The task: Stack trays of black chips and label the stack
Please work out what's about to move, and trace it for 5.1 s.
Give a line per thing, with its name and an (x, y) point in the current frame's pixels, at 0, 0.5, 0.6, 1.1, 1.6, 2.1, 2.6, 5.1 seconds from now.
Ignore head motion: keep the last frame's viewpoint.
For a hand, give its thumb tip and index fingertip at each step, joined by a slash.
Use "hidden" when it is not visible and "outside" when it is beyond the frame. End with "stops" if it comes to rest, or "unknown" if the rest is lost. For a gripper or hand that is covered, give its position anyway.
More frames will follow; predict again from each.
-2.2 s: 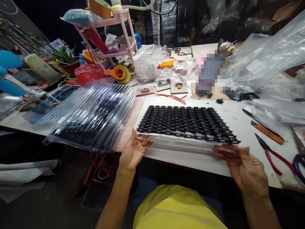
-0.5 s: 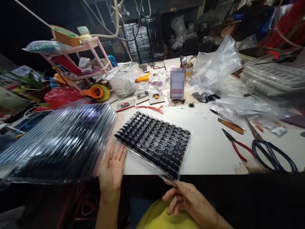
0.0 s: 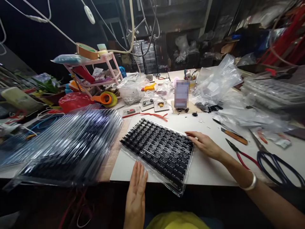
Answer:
tray of black chips: (158, 151) (159, 153) (164, 153) (164, 150) (165, 155) (169, 148) (170, 147) (167, 151)
clear ribbed plastic tray: (64, 137) (64, 137) (64, 137) (64, 137) (64, 137) (64, 137) (64, 137) (76, 138)
left hand: (141, 177)/(135, 163) (154, 131)/(151, 123) (162, 129)/(158, 121) (123, 154)/(121, 147) (130, 141)/(132, 136) (124, 140)/(126, 133) (123, 140)/(125, 133) (4, 172)/outside
right hand: (190, 136)/(185, 133) (153, 204)/(146, 182) (146, 213)/(140, 185) (212, 155)/(208, 147) (201, 142)/(198, 136) (213, 140)/(207, 133) (215, 140)/(208, 134) unknown

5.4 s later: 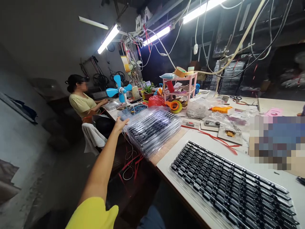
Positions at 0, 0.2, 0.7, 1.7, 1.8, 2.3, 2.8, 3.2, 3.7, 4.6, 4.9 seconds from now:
tray of black chips: (231, 188) (231, 188) (231, 188) (231, 188) (231, 188) (231, 188) (231, 188) (227, 228) (229, 195) (217, 180) (216, 182)
clear ribbed plastic tray: (148, 121) (146, 116) (190, 108) (228, 182) (228, 184) (213, 182) (209, 175) (212, 223) (216, 192) hidden hidden
left hand: (125, 114)/(124, 114) (126, 111)/(121, 105) (154, 124)/(151, 119) (172, 143)/(174, 141) (178, 149)/(180, 144) (192, 154)/(191, 145) (201, 169)/(205, 153) (168, 173)/(181, 169) (172, 155)/(176, 153) (183, 154)/(185, 147) (182, 154)/(185, 147)

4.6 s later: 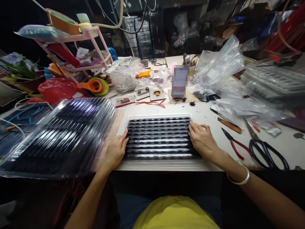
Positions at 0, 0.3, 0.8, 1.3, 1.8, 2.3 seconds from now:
clear ribbed plastic tray: (160, 137) (158, 138) (158, 138) (161, 138) (164, 137) (194, 105)
left hand: (127, 138)/(128, 129) (126, 140)/(127, 130) (120, 143)/(125, 136) (120, 145)/(125, 140) (122, 145)/(126, 141) (117, 143)/(119, 137)
right hand: (190, 132)/(187, 126) (177, 150)/(176, 132) (173, 152)/(168, 137) (184, 135)/(188, 124) (194, 129)/(196, 120) (223, 126)/(217, 118)

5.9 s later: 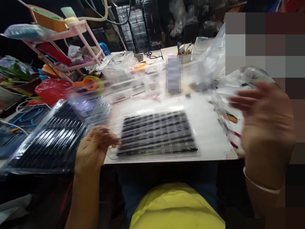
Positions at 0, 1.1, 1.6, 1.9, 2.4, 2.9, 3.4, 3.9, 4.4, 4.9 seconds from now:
tray of black chips: (156, 134) (156, 134) (156, 134) (156, 134) (156, 134) (156, 134) (156, 134) (156, 134) (153, 136) (162, 163)
clear ribbed plastic tray: (155, 111) (69, 107) (82, 113) (86, 96) (159, 97) (142, 102) (156, 133) (155, 135) (154, 135) (162, 161)
left hand: (100, 133)/(106, 130) (28, 165)/(47, 156) (53, 154)/(64, 150) (58, 147)/(73, 138) (108, 141)/(111, 123) (108, 133)/(108, 121) (115, 145)/(116, 139) (135, 134)/(131, 122) (123, 139)/(125, 128) (115, 164)/(120, 156)

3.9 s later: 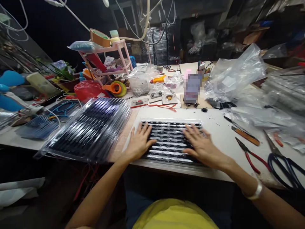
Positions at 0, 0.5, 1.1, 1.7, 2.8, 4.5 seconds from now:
tray of black chips: (171, 143) (169, 143) (177, 171) (173, 145) (171, 145) outside
clear ribbed plastic tray: hidden hidden hidden (172, 144) (171, 144) outside
clear ribbed plastic tray: (171, 142) (169, 142) (177, 170) hidden hidden hidden
left hand: (152, 138)/(149, 126) (140, 140)/(143, 131) (130, 163)/(137, 155) (140, 128)/(137, 135) (150, 137)/(146, 127) outside
right hand: (186, 149)/(185, 131) (191, 139)/(188, 129) (230, 179)/(222, 165) (202, 135)/(208, 143) (189, 139)/(189, 131) outside

